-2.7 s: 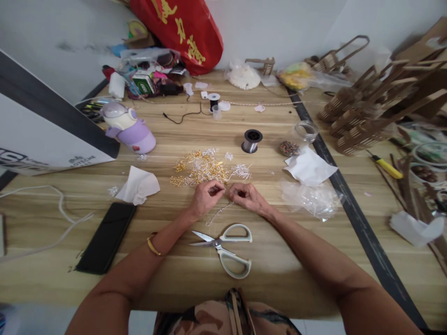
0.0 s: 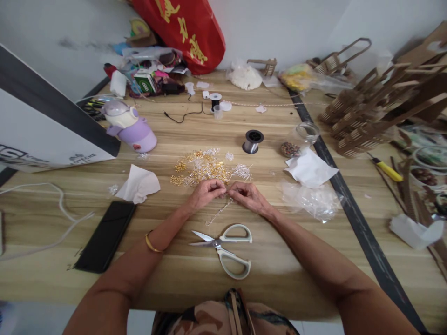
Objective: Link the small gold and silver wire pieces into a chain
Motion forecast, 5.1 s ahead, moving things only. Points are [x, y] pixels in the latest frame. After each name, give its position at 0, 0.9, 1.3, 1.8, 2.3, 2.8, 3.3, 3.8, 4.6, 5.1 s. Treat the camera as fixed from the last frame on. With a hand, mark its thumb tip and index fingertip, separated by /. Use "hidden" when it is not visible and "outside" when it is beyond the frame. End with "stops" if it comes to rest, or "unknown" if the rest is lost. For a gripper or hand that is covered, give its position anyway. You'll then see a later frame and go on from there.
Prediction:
left hand: [228, 192]/[225, 192] [228, 191]/[226, 191] [233, 198]/[229, 192] [233, 200]/[231, 200] [232, 198]/[229, 199] [233, 199]/[227, 200] [233, 199]/[228, 200] [234, 199]/[229, 201] [235, 205]/[231, 203] [233, 201]/[229, 200]

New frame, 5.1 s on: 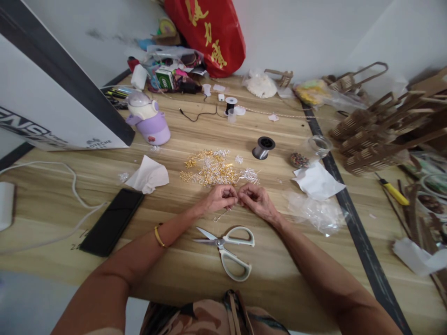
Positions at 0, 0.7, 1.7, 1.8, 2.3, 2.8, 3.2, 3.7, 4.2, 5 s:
right hand: [239, 195]/[240, 198] [239, 195]/[241, 199] [238, 198]/[238, 200] [238, 198]/[238, 200] [238, 198]/[240, 200] [238, 199]/[241, 201] [241, 195]/[239, 189] [241, 193]/[240, 196] stops

